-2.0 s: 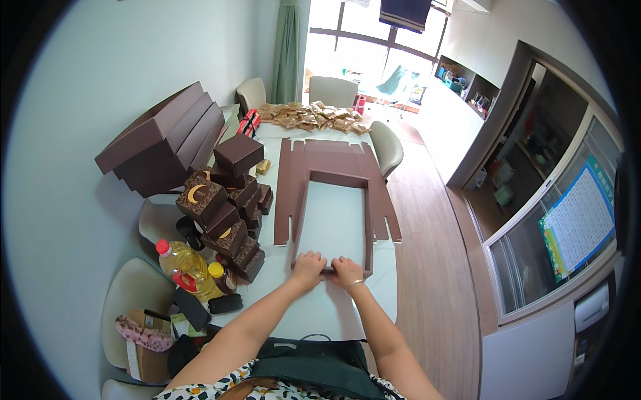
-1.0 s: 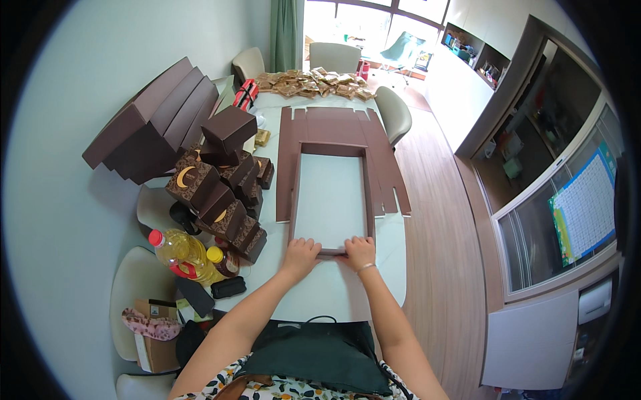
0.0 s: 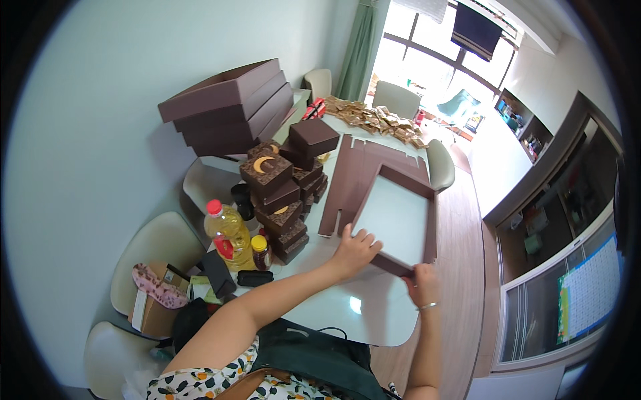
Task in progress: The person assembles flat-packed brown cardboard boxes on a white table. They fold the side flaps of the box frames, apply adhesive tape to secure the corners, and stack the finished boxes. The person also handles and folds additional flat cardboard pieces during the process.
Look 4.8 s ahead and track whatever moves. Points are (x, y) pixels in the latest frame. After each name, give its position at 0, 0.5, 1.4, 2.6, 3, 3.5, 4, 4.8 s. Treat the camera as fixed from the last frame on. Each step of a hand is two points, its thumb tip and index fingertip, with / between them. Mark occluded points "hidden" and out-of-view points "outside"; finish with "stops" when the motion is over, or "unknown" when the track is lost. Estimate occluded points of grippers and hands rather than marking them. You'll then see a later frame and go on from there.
assembled brown cardboard box tray: (395, 220) (329, 46) (220, 74) (227, 72) stops
flat brown and white box blank: (363, 176) (363, 176) (363, 176) (363, 176) (407, 197) (411, 203) (427, 210) (490, 186)
left hand: (371, 253)/(373, 246) (282, 83)/(287, 57) (175, 101)/(180, 75) (359, 268)/(358, 244) (342, 234)/(322, 222) (342, 225)/(341, 229) (360, 237)/(363, 242) (418, 212)/(413, 211)
right hand: (405, 278)/(414, 271) (372, 94)/(384, 73) (229, 87)/(235, 66) (379, 270)/(394, 256) (380, 272)/(396, 260) (385, 272)/(404, 261) (417, 257)/(413, 257) (512, 191)/(515, 183)

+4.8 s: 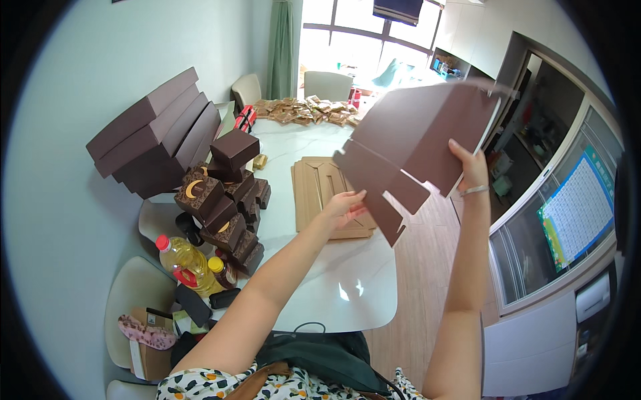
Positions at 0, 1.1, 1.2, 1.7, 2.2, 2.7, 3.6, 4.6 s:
flat brown and white box blank: (416, 145) (339, 215) (340, 216) (351, 220) (373, 228) (353, 223) (341, 224) (347, 212)
left hand: (361, 190)/(357, 190) (304, 258)/(307, 254) (306, 259)/(308, 254) (339, 272)/(341, 265) (317, 231)/(315, 230) (312, 226)/(311, 219) (297, 248)/(297, 236) (303, 228)/(290, 221)
right hand: (451, 142)/(452, 133) (382, 265)/(374, 257) (385, 263)/(378, 254) (405, 270)/(408, 267) (425, 276)/(431, 269) (362, 285)/(367, 281) (386, 236)/(405, 231) (394, 226)/(407, 216)

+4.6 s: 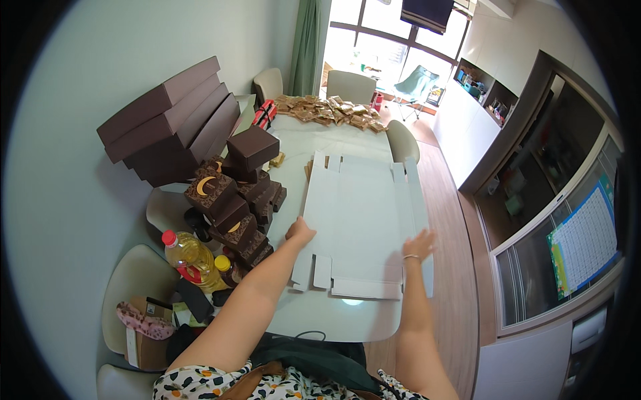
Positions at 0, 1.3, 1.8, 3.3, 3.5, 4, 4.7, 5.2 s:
left hand: (315, 232)/(302, 224) (310, 245)/(302, 220) (305, 247)/(299, 225) (330, 248)/(322, 226) (330, 249)/(324, 227) (337, 254)/(331, 229) (335, 257)/(330, 235) (330, 251)/(324, 231)
right hand: (406, 239)/(420, 230) (313, 242)/(315, 226) (310, 244)/(313, 228) (323, 224)/(324, 208) (322, 225)/(326, 209) (311, 220)/(324, 202) (312, 204)/(327, 193) (314, 205)/(326, 193)

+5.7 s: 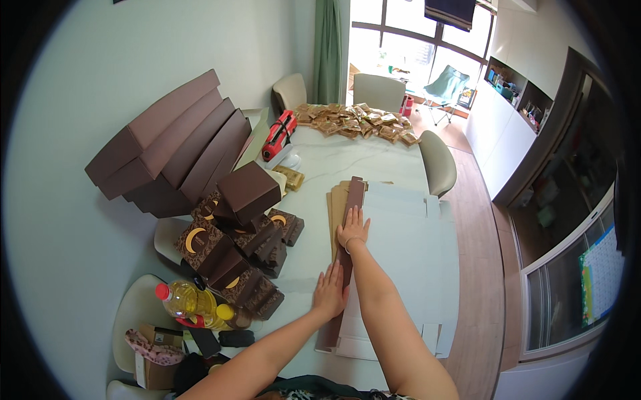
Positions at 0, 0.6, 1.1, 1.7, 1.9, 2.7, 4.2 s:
flat brown and white box blank: (393, 265) (392, 262) (393, 266) (393, 271) (398, 273) (400, 272) (397, 278)
left hand: (346, 288)/(338, 266) (346, 289)/(338, 267) (347, 288)/(340, 264) (345, 292)/(330, 285) (347, 294)/(338, 280) (349, 301)/(341, 287) (348, 312)/(342, 291)

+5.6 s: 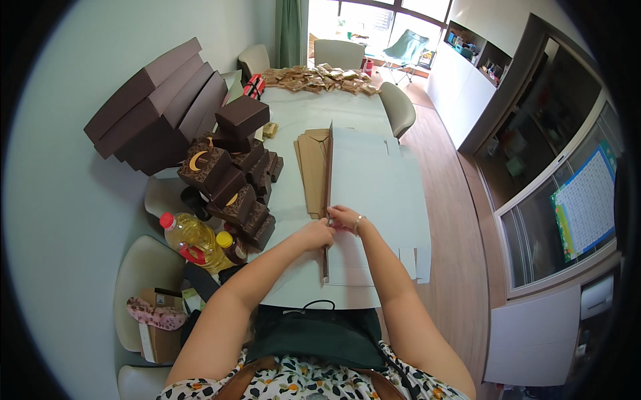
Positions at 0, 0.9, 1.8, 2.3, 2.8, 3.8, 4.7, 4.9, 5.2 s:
flat brown and white box blank: (373, 203) (373, 205) (371, 202) (372, 202) (372, 206) (370, 206) (359, 203) stops
left hand: (320, 248)/(324, 247) (320, 262)/(323, 248) (345, 248)/(339, 242) (350, 250)/(342, 243) (358, 252)/(356, 242) (398, 254)/(402, 230) (390, 249)/(397, 226) (384, 249)/(392, 232) (381, 247)/(392, 233)
right hand: (327, 209)/(328, 210) (327, 277)/(332, 262) (357, 246)/(352, 243) (361, 248)/(359, 241) (388, 239)/(389, 233) (419, 240)/(422, 238) (401, 225)/(408, 213) (388, 220)/(399, 208) (391, 220)/(397, 210)

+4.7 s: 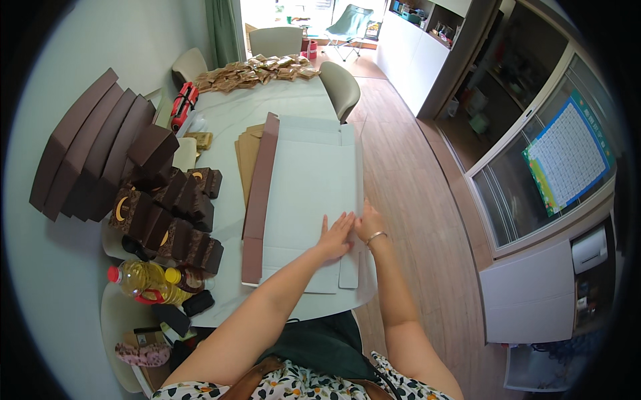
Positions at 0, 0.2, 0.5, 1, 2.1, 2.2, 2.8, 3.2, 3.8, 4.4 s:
flat brown and white box blank: (309, 200) (302, 200) (307, 199) (300, 201) (301, 200) (299, 201) stops
left hand: (351, 243)/(355, 218) (344, 244)/(350, 224) (342, 242)/(351, 225) (345, 234)/(343, 213) (346, 238)/(342, 218) (346, 238)/(342, 218) (342, 233)/(341, 219) (350, 245)/(343, 229) stops
right hand: (358, 216)/(365, 201) (342, 213)/(354, 197) (347, 212)/(353, 199) (347, 214)/(348, 203) (343, 191)/(357, 182) (344, 196)/(358, 189) (344, 211)/(351, 211) (340, 215)/(345, 213) (341, 153)/(350, 146) (344, 142)/(350, 146)

